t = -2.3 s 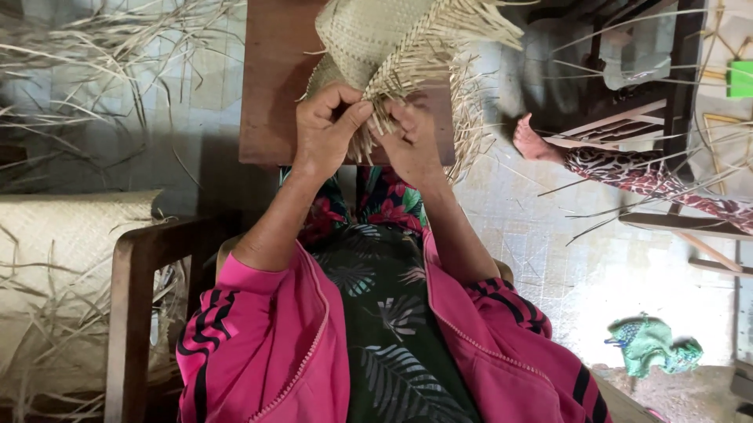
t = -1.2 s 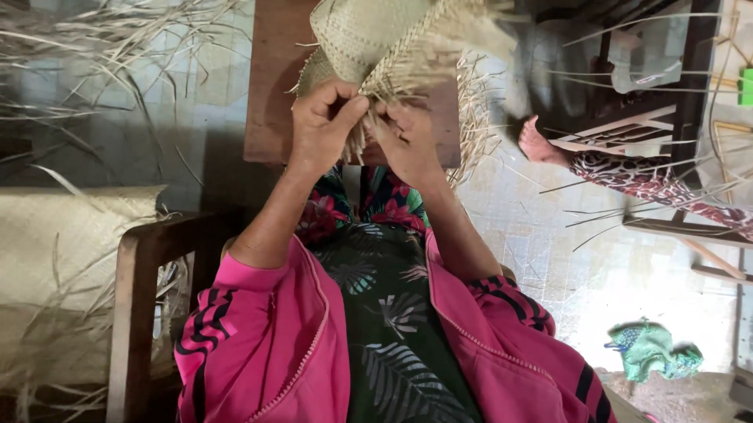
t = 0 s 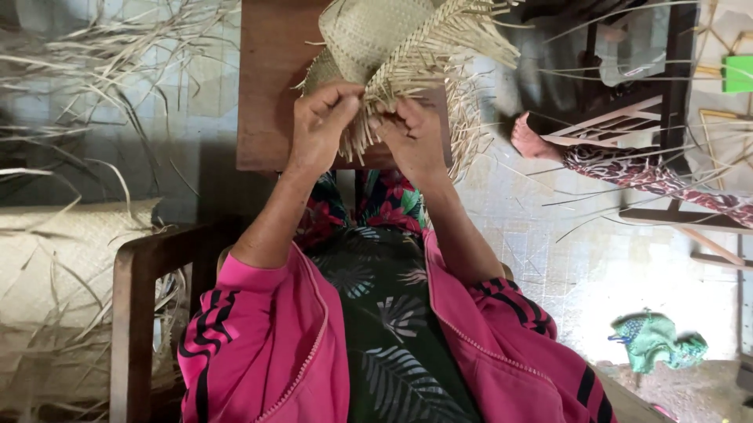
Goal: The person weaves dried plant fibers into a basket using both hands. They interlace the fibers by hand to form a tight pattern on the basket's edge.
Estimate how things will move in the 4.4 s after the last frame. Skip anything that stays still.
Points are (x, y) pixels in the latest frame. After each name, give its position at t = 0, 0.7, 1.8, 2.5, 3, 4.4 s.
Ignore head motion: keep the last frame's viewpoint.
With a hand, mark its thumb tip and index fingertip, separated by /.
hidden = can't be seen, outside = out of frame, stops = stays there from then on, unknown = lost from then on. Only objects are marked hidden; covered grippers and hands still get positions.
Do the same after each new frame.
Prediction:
woven straw basket: (395, 42) (394, 42) (375, 49) (385, 48) (374, 46) (403, 49)
left hand: (356, 98)/(364, 92) (361, 92)/(359, 93) (359, 100)/(354, 111) (360, 105)/(355, 102) (352, 101)/(352, 106) (372, 94)/(368, 105)
right hand: (370, 116)/(372, 118) (360, 121)/(353, 122) (360, 124)/(351, 111) (367, 122)/(360, 116) (350, 128)/(353, 135) (367, 125)/(360, 108)

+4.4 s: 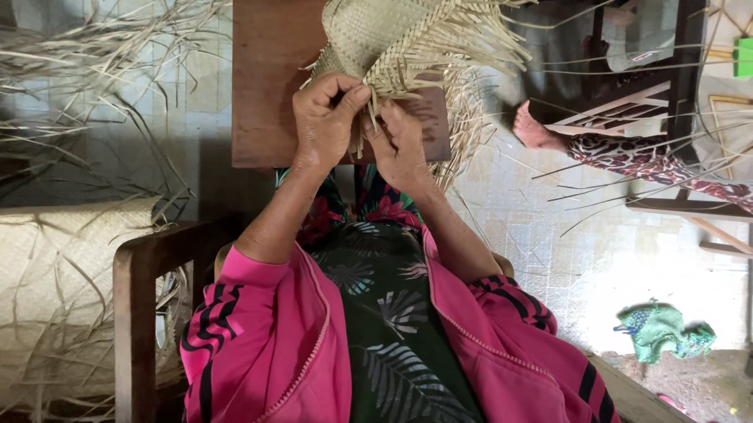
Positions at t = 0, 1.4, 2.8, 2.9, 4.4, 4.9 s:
woven straw basket: (398, 38) (362, 34) (377, 41) (374, 41) (363, 38) (364, 34)
left hand: (367, 86)/(363, 97) (339, 98)/(333, 87) (334, 84)/(333, 110) (331, 81)/(320, 112) (356, 89)/(347, 99) (352, 86)/(350, 90)
right hand: (362, 118)/(355, 100) (347, 112)/(353, 98) (362, 108)/(361, 103) (370, 104)/(367, 109) (353, 106)/(358, 117) (353, 114)/(348, 120)

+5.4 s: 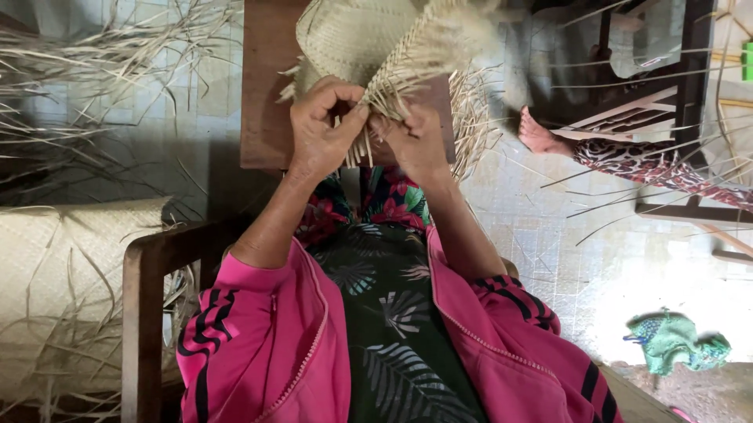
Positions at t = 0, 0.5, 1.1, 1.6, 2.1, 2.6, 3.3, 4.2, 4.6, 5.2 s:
woven straw basket: (376, 47) (378, 43) (378, 45) (377, 48) (387, 46) (399, 50) (397, 50) (388, 51) (396, 50) (397, 52)
left hand: (364, 104)/(361, 98) (364, 90)/(360, 88) (356, 88)/(364, 90) (360, 89)/(358, 98) (370, 79)/(373, 78) (371, 74)/(373, 82) (385, 85)/(381, 93) (378, 93)/(376, 93) (374, 92)/(367, 106) (375, 96)/(372, 94)
right hand: (370, 117)/(370, 118) (367, 112)/(366, 124) (386, 116)/(375, 126) (363, 113)/(365, 125) (369, 112)/(366, 116) (381, 102)/(387, 108) (385, 100)/(386, 117) (384, 113)/(373, 112) (371, 118)/(364, 108) (377, 114)/(376, 121)

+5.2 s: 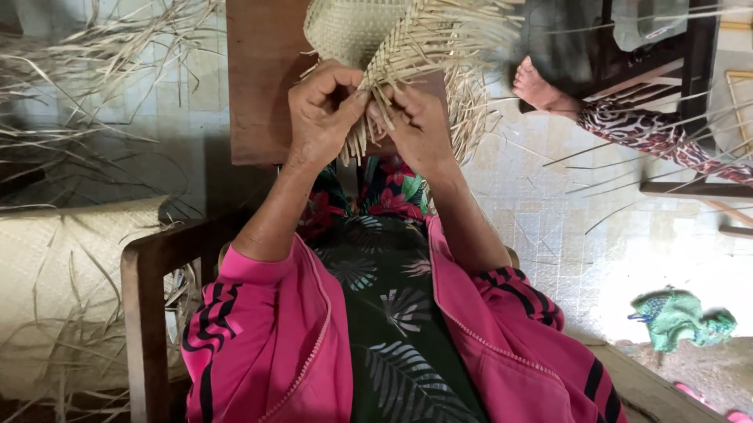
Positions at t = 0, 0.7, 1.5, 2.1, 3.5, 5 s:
woven straw basket: (386, 38) (378, 34) (373, 44) (371, 41) (388, 30) (378, 38)
left hand: (366, 86)/(362, 83) (359, 73)/(356, 79) (364, 83)/(361, 91) (339, 79)/(355, 85) (368, 80)/(369, 85) (363, 85)/(356, 96)

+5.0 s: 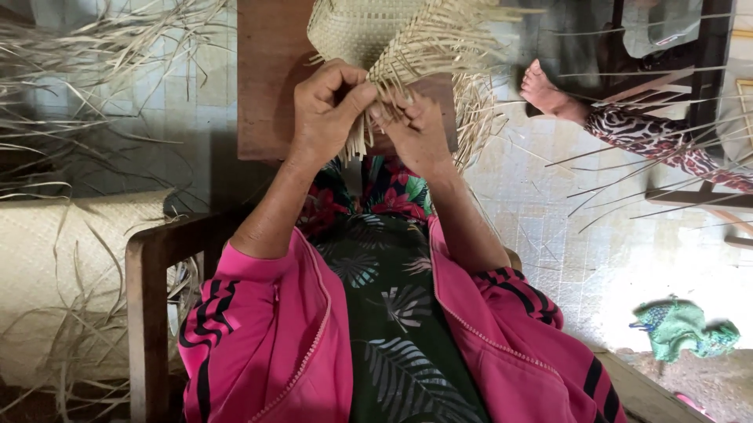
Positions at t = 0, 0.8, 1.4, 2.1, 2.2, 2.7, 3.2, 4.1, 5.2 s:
left hand: (372, 84)/(365, 94) (352, 76)/(367, 80) (371, 82)/(369, 89) (371, 84)/(370, 96) (370, 85)/(369, 97) (365, 81)/(363, 93) (367, 95)/(365, 88) (347, 83)/(357, 90) (344, 81)/(355, 79)
right hand: (370, 106)/(375, 117) (384, 106)/(384, 78) (368, 109)/(367, 121) (373, 106)/(374, 115) (370, 105)/(369, 118) (364, 115)/(362, 119) (373, 105)/(371, 123) (377, 109)/(384, 138) (369, 106)/(367, 118)

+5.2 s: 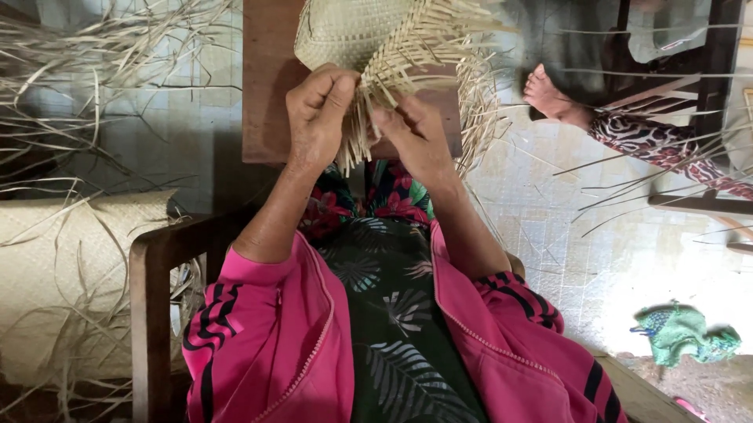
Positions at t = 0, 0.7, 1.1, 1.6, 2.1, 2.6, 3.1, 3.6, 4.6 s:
woven straw basket: (379, 42) (375, 43) (412, 47) (406, 43) (399, 39) (397, 42) stops
left hand: (348, 85)/(359, 82) (363, 85)/(364, 95) (377, 91)/(377, 90) (378, 92)/(376, 94) (368, 83)/(368, 88) (373, 89)/(370, 95) (372, 83)/(370, 93) (373, 88)/(368, 96) (370, 89)/(365, 94)
right hand: (373, 110)/(371, 122) (357, 122)/(349, 105) (394, 111)/(382, 112) (374, 112)/(370, 106) (370, 122)/(366, 130) (371, 109)/(367, 102) (369, 121)/(364, 113) (371, 111)/(366, 95) (372, 110)/(371, 131)

